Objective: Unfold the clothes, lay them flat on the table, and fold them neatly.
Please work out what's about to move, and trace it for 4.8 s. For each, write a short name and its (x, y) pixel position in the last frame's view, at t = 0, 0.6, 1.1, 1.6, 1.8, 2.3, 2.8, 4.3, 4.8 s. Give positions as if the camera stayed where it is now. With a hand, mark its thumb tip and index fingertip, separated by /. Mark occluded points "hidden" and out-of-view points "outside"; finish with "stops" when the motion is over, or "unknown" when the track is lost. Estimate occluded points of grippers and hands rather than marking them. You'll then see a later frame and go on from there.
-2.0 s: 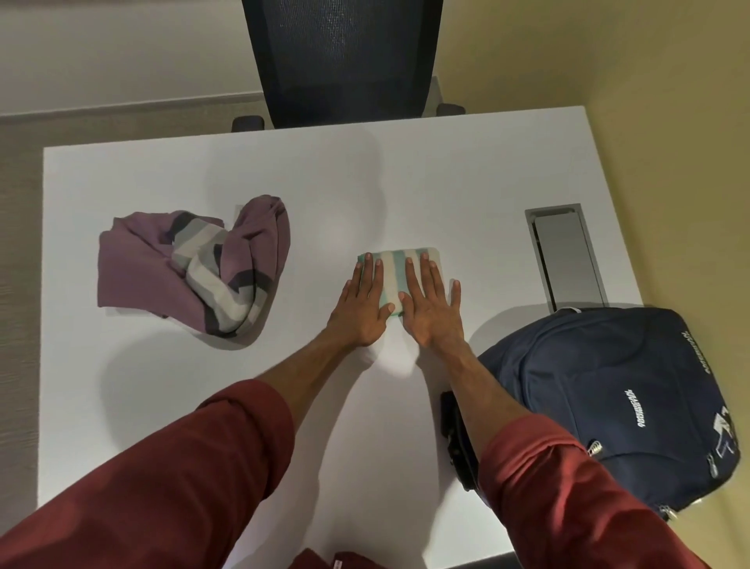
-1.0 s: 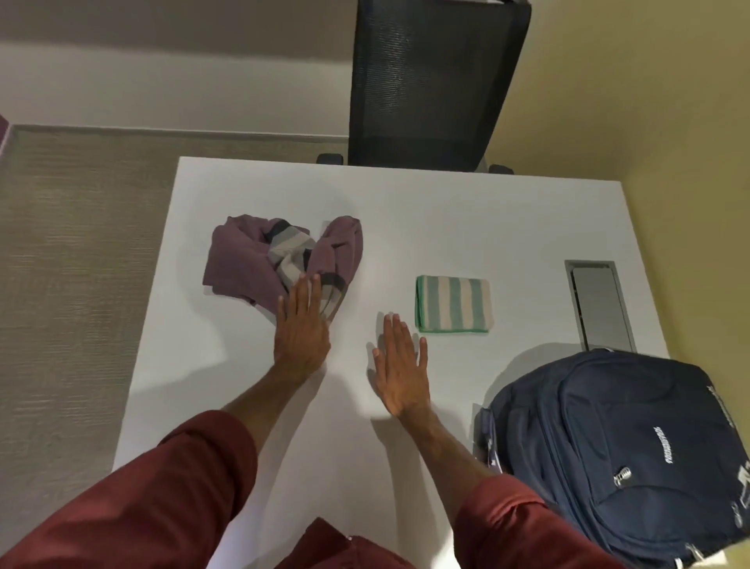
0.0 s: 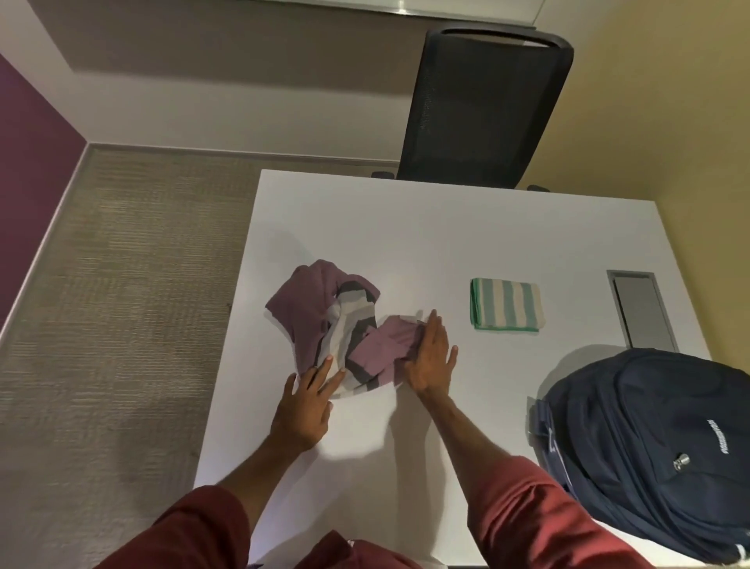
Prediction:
purple striped T-shirt: (343, 328) (336, 331) (329, 341) (325, 347) (323, 351) (314, 360) (324, 424) (282, 502) outside
left hand: (332, 405)/(340, 367) (385, 421)/(374, 386) (344, 406)/(333, 393) (294, 414)/(295, 402) (298, 408)/(294, 407) (257, 400)/(262, 386) (241, 413)/(254, 392) outside outside
right hand: (406, 354)/(433, 317) (387, 390)/(392, 388) (340, 411)/(331, 405) (344, 417)/(368, 381) (340, 417)/(349, 400) (357, 397)/(359, 397) (397, 407)/(398, 399) (623, 450)/(643, 397) unknown

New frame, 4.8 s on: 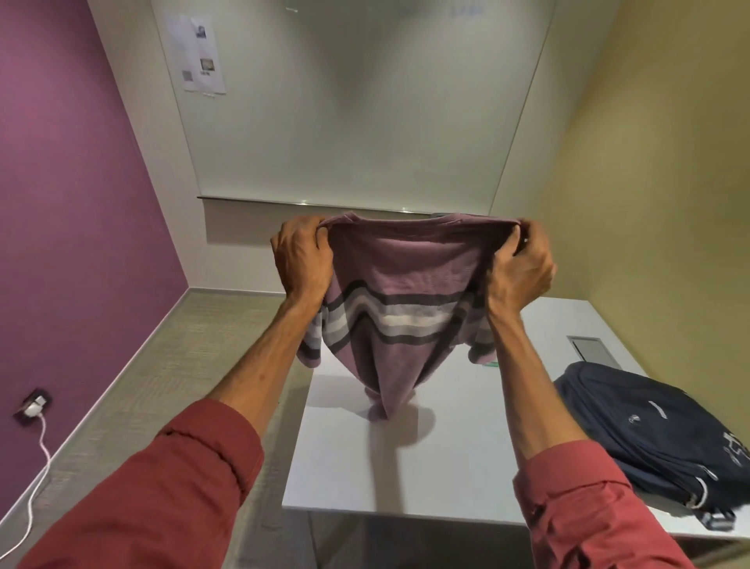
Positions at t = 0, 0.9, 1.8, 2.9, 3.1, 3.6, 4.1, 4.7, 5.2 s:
purple striped T-shirt: (398, 314) (409, 364) (400, 361) (389, 371) (389, 370) (395, 371) (389, 378) (392, 373) (392, 372)
left hand: (315, 228)/(323, 224) (349, 219)/(349, 216) (363, 281)/(362, 288) (373, 374)/(370, 354) (377, 386)/(370, 358) (391, 380)/(388, 355) (443, 359)/(443, 336) (442, 356)/(449, 327) (453, 368)/(453, 343)
right hand: (522, 229)/(519, 226) (535, 223)/(535, 222) (455, 291)/(451, 289) (398, 374)/(406, 352) (404, 374)/(414, 356) (454, 363)/(460, 355) (464, 341)/(467, 333) (465, 333)/(469, 333) (469, 315)/(468, 305)

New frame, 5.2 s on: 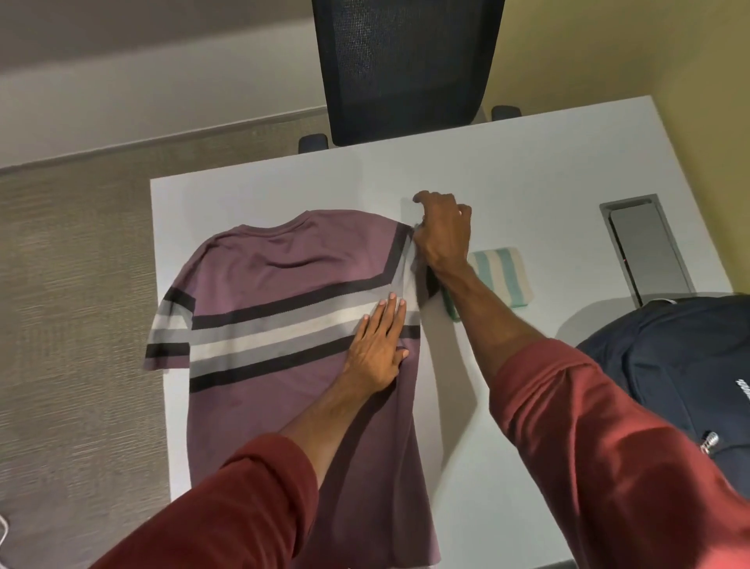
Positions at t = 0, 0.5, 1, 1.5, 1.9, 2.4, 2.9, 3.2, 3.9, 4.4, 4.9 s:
purple striped T-shirt: (305, 371) (305, 381) (306, 389) (315, 393) (319, 392) (319, 392) (319, 392) (319, 392) (320, 409) (293, 418) (274, 427)
left hand: (404, 349)/(399, 302) (396, 382)/(406, 342) (384, 397)/(404, 398) (420, 410)/(439, 392) (323, 439)/(316, 398) (282, 495)/(274, 448) (249, 547)/(244, 491) (231, 498)/(226, 450) (175, 379)/(185, 337) (137, 347)/(153, 308) (127, 332)/(128, 300)
right hand: (425, 229)/(422, 204) (418, 372)/(420, 391) (400, 485)/(408, 478) (478, 502)/(497, 485) (384, 471)/(406, 430) (365, 500)/(396, 467) (280, 556)/(310, 514) (255, 548)/(286, 504) (196, 478)/(238, 452) (195, 462)/(232, 437) (190, 467)/(230, 441)

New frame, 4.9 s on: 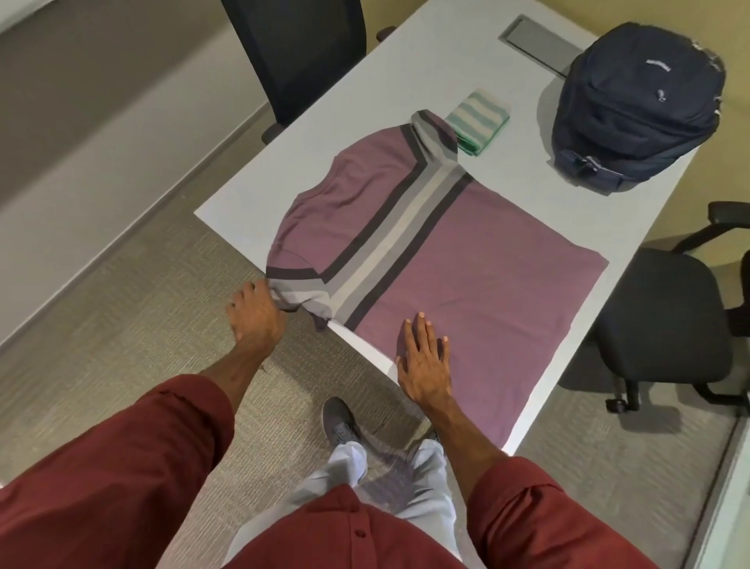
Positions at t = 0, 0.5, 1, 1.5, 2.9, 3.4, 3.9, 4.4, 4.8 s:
purple striped T-shirt: (443, 267) (436, 266) (436, 266) (428, 267) (443, 257) (440, 255) (441, 249) stops
left hand: (277, 315)/(260, 291) (336, 318)/(330, 286) (318, 298)/(305, 267) (302, 300)/(289, 270) (311, 220)/(300, 211) (318, 233)/(335, 219) (323, 213)/(321, 208) (333, 228)/(327, 218) (337, 250)/(315, 221)
right hand: (402, 356)/(412, 323) (419, 372)/(440, 344) (446, 406)/(445, 362) (425, 401)/(437, 372) (505, 364)/(508, 361) (487, 382)/(488, 370) (515, 357)/(515, 363) (506, 354)/(524, 330) (473, 340)/(494, 318)

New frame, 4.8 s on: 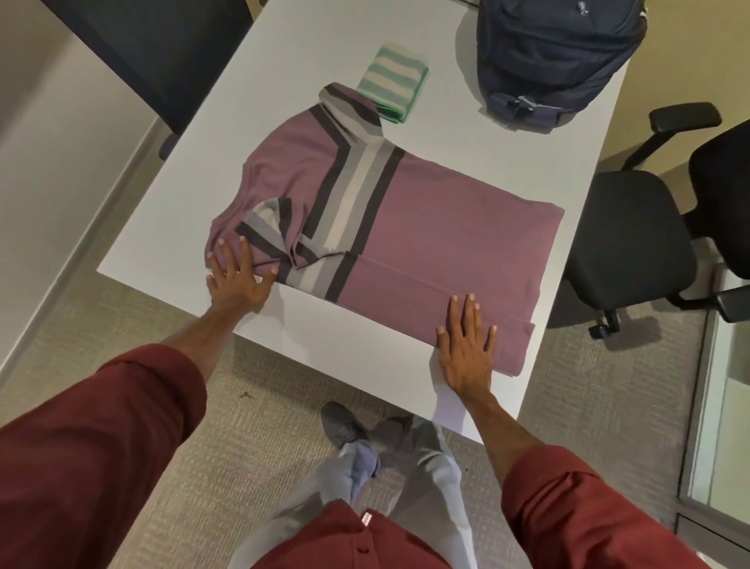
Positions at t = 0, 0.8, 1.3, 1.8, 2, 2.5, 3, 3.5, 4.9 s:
left hand: (275, 269)/(242, 243) (267, 256)/(219, 230) (272, 261)/(213, 237) (261, 259)/(207, 235) (224, 262)/(212, 239) (196, 247)/(200, 215) (267, 259)/(241, 224) (261, 265)/(227, 235) (475, 333)/(433, 314)
right hand: (446, 329)/(461, 300) (313, 249)/(315, 216) (288, 224)/(309, 202) (318, 183)/(315, 177) (295, 209)/(291, 186) (281, 284)/(278, 247) (306, 293)/(304, 259) (402, 316)/(413, 285) (540, 348)/(529, 315)

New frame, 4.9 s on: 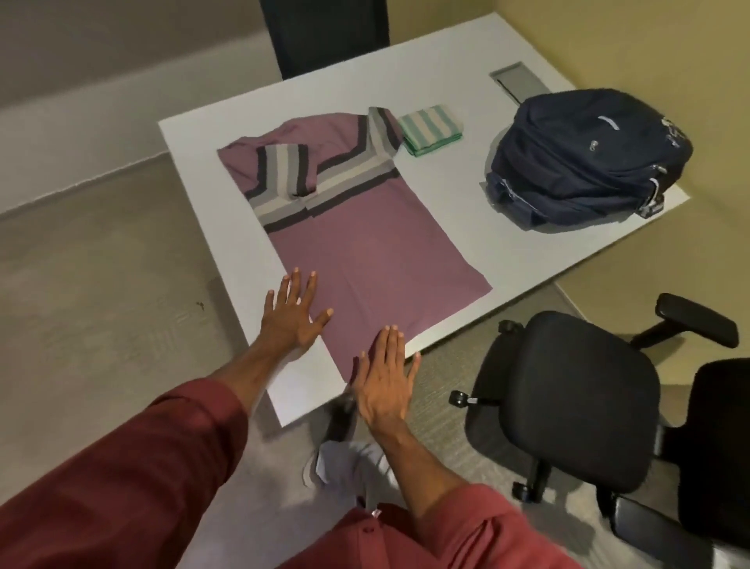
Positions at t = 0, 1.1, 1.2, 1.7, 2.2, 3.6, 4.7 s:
purple striped T-shirt: (349, 223) (349, 223) (349, 223) (349, 223) (345, 228) (327, 236) (326, 233)
left hand: (330, 309)/(312, 273) (386, 238)/(365, 210) (386, 219)/(364, 196) (390, 184)/(407, 155) (376, 174)/(400, 161) (319, 205)/(316, 181) (377, 266)/(368, 242)
right hand: (366, 354)/(386, 332) (435, 225)/(437, 203) (430, 215)/(432, 193) (430, 227)/(432, 205) (435, 243)/(437, 230) (370, 295)/(359, 251) (424, 331)/(398, 301)

